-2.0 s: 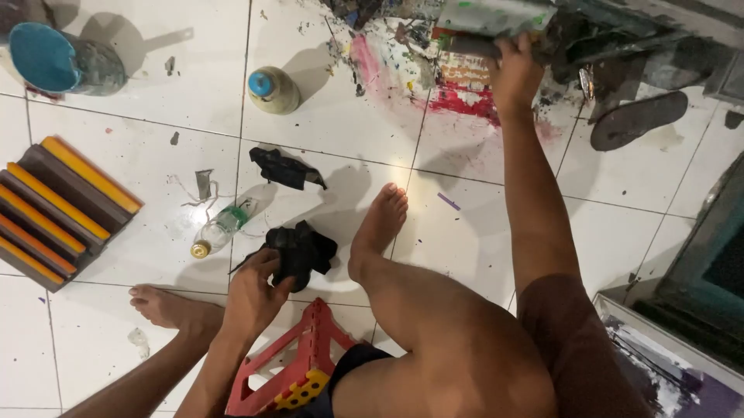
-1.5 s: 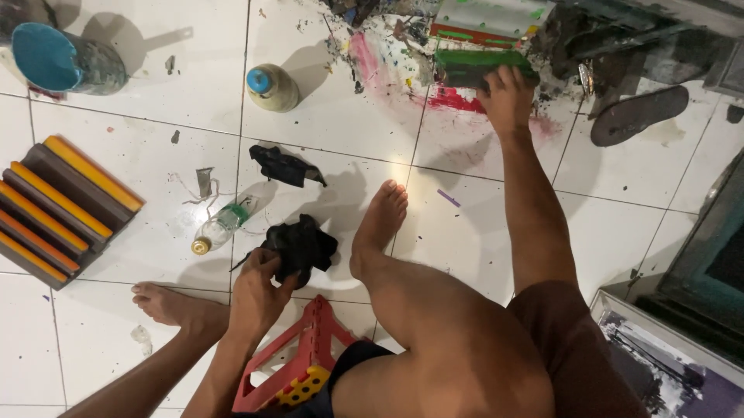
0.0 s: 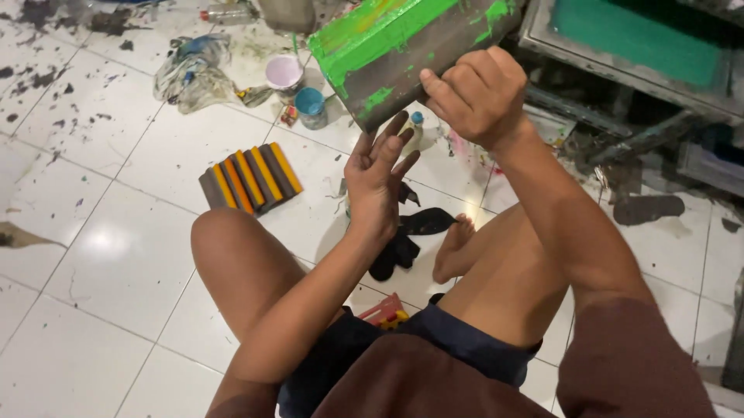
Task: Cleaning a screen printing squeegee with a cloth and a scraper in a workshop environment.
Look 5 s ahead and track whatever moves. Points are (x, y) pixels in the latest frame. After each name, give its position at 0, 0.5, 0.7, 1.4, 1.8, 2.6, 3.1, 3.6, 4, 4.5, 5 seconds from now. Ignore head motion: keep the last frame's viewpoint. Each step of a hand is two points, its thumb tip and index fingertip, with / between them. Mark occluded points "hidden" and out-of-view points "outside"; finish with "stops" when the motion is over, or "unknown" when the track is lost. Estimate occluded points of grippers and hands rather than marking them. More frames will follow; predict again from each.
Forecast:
green ink-covered squeegee: (413, 49) (390, 66) (397, 70) (375, 78) (359, 85) (342, 63) (370, 56) (438, 74) (472, 97) (440, 107) (350, 88)
left hand: (399, 138)/(391, 117) (346, 159)/(372, 120) (384, 141)/(404, 116) (349, 112)/(359, 118) (338, 117)/(337, 129) (324, 105)/(322, 111) (348, 105)/(331, 105) (387, 123)/(399, 131) (410, 139)/(435, 141) (417, 143)/(422, 131) (370, 123)/(359, 116)
right hand: (429, 69)/(429, 78) (406, 78)/(412, 65) (409, 79)/(425, 67) (371, 102)/(382, 100) (356, 102)/(358, 109) (371, 91)/(377, 79) (387, 84)/(389, 81) (449, 95)/(417, 73) (457, 99)/(424, 99) (410, 117)/(400, 120) (393, 111)/(391, 111)

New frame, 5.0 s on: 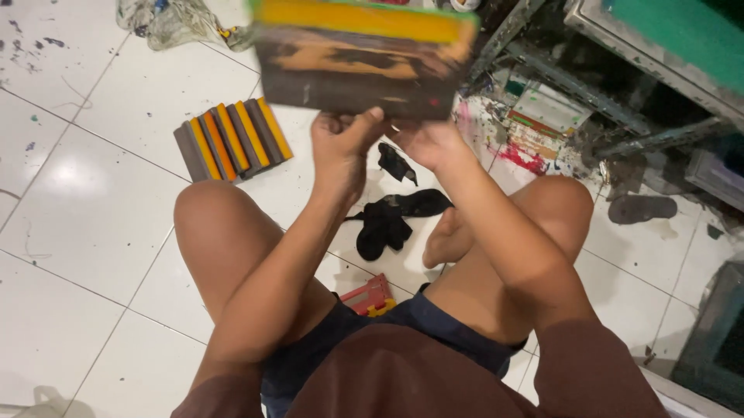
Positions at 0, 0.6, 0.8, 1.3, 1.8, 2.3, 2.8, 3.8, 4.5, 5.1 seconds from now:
green ink-covered squeegee: (360, 58) (316, 41) (319, 36) (327, 31) (378, 16) (378, 3) (378, 24) outside hidden hidden
left hand: (382, 110)/(368, 97) (353, 84)/(334, 72) (355, 82)/(338, 70) (327, 72)/(336, 65) (318, 79)/(336, 55) (288, 80)/(297, 55) (317, 75)/(320, 60) outside unknown
right hand: (407, 91)/(404, 90) (406, 77)/(401, 68) (406, 76)/(402, 70) (409, 82)/(409, 70) (457, 61)/(451, 56) (470, 59)/(475, 40) (462, 57)/(457, 41) outside unknown

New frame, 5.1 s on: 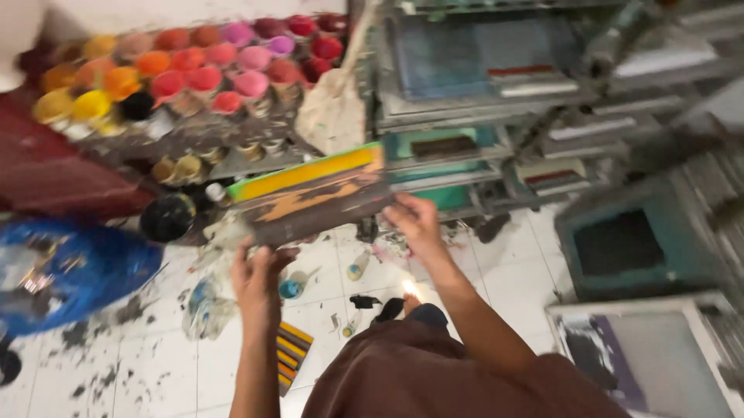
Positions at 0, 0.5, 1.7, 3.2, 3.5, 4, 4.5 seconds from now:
green ink-covered squeegee: (312, 195) (304, 197) (165, 349) outside (113, 379) (300, 272) (534, 209)
left hand: (264, 253)/(259, 239) (259, 257)/(247, 246) (173, 381)/(170, 372) outside (143, 408)/(119, 410) (282, 322)/(274, 303) (525, 236)/(523, 226)
right hand: (383, 206)/(390, 194) (378, 203)/(381, 194) (244, 328)/(240, 326) (166, 395)/(161, 396) (199, 363)/(192, 364) (366, 292)/(367, 282) (579, 258)/(578, 255)

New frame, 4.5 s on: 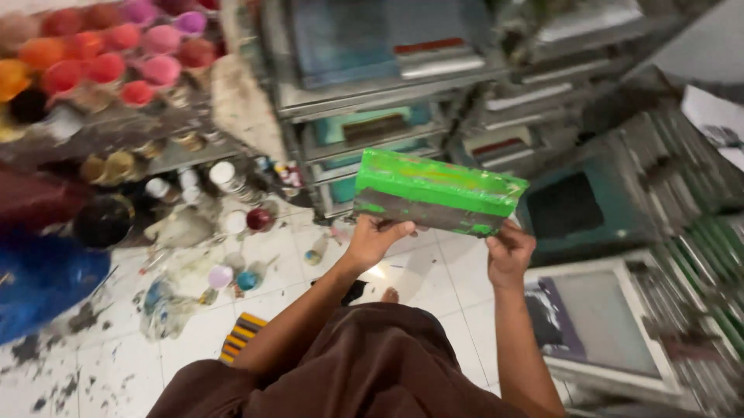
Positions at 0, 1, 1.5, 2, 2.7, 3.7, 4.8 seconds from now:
green ink-covered squeegee: (438, 193) (674, 187) (736, 124) outside outside outside (737, 30)
left hand: (419, 226)/(419, 214) (654, 183)/(657, 179) (715, 118)/(719, 119) (727, 62)/(724, 64) outside outside outside
right hand: (489, 237)/(490, 234) (674, 259)/(668, 264) (733, 191)/(735, 194) outside outside outside outside

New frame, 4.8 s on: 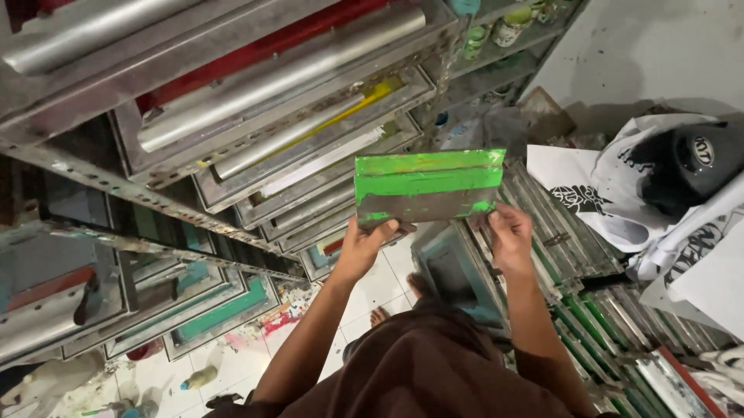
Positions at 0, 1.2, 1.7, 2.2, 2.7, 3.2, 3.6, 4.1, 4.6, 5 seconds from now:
green ink-covered squeegee: (428, 187) (500, 39) (494, 13) (484, 23) (478, 33) (475, 37) (480, 43) (505, 48) (504, 62) (511, 58)
left hand: (401, 223)/(406, 216) (478, 76)/(485, 71) (482, 49)/(496, 58) (474, 56)/(489, 70) (467, 64)/(479, 76) (465, 70)/(478, 81) (466, 74)/(478, 88) (488, 72)/(497, 89) (486, 89)/(491, 88) (492, 85)/(496, 85)
right hand: (496, 213)/(486, 219) (483, 28)/(494, 1) outside outside outside outside outside outside/(512, 2) (513, 7)/(507, 9) outside

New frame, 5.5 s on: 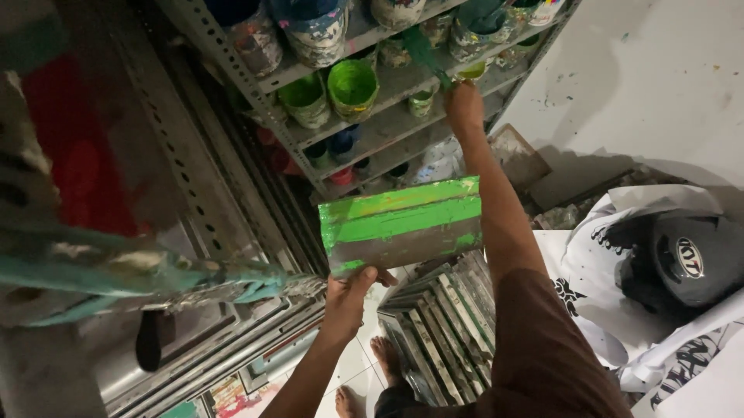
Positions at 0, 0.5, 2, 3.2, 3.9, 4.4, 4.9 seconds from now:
green ink-covered squeegee: (401, 225) (401, 225) outside outside outside outside outside
teal paint-crusted scraper: (428, 56) (429, 55) outside outside outside outside outside
left hand: (374, 268)/(388, 281) (369, 278)/(381, 267) outside outside outside outside outside
right hand: (450, 92)/(451, 95) (454, 90)/(457, 91) outside outside outside outside outside

